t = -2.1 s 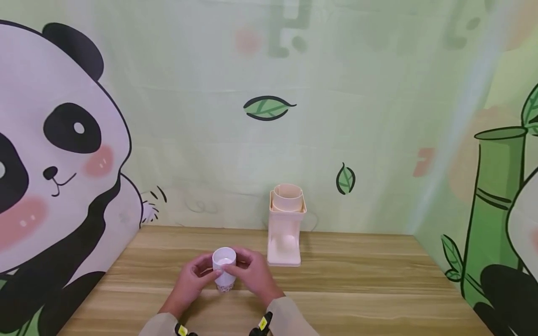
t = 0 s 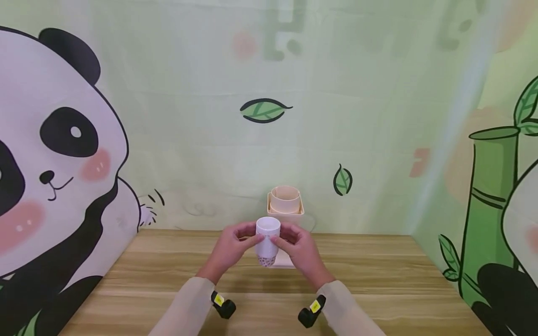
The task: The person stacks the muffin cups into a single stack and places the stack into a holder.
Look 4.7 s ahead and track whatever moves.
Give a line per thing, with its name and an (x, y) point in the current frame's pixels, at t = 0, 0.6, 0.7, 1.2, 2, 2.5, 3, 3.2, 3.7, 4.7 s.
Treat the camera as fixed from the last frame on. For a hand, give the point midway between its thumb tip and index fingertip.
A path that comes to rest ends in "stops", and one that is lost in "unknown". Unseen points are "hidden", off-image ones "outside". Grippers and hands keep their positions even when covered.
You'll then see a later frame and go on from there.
stack of white patterned muffin cups: (267, 242) (275, 228) (276, 225) (281, 211) (287, 188) (288, 179) (289, 177) (289, 178) (287, 187) (287, 191)
left hand: (262, 225) (269, 212) (270, 209) (275, 198) (280, 175) (280, 168) (281, 166) (281, 169) (280, 178) (280, 182)
right hand: (268, 225) (275, 213) (277, 211) (282, 198) (289, 176) (290, 169) (290, 169) (290, 171) (288, 178) (287, 183)

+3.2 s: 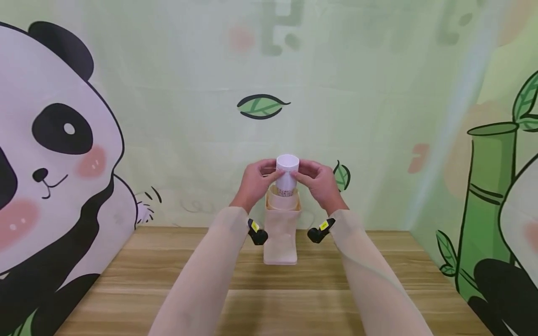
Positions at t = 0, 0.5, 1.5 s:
stack of white patterned muffin cups: (287, 175) (285, 184) (285, 188)
left hand: (279, 166) (278, 175) (278, 179)
right hand: (288, 168) (286, 175) (285, 180)

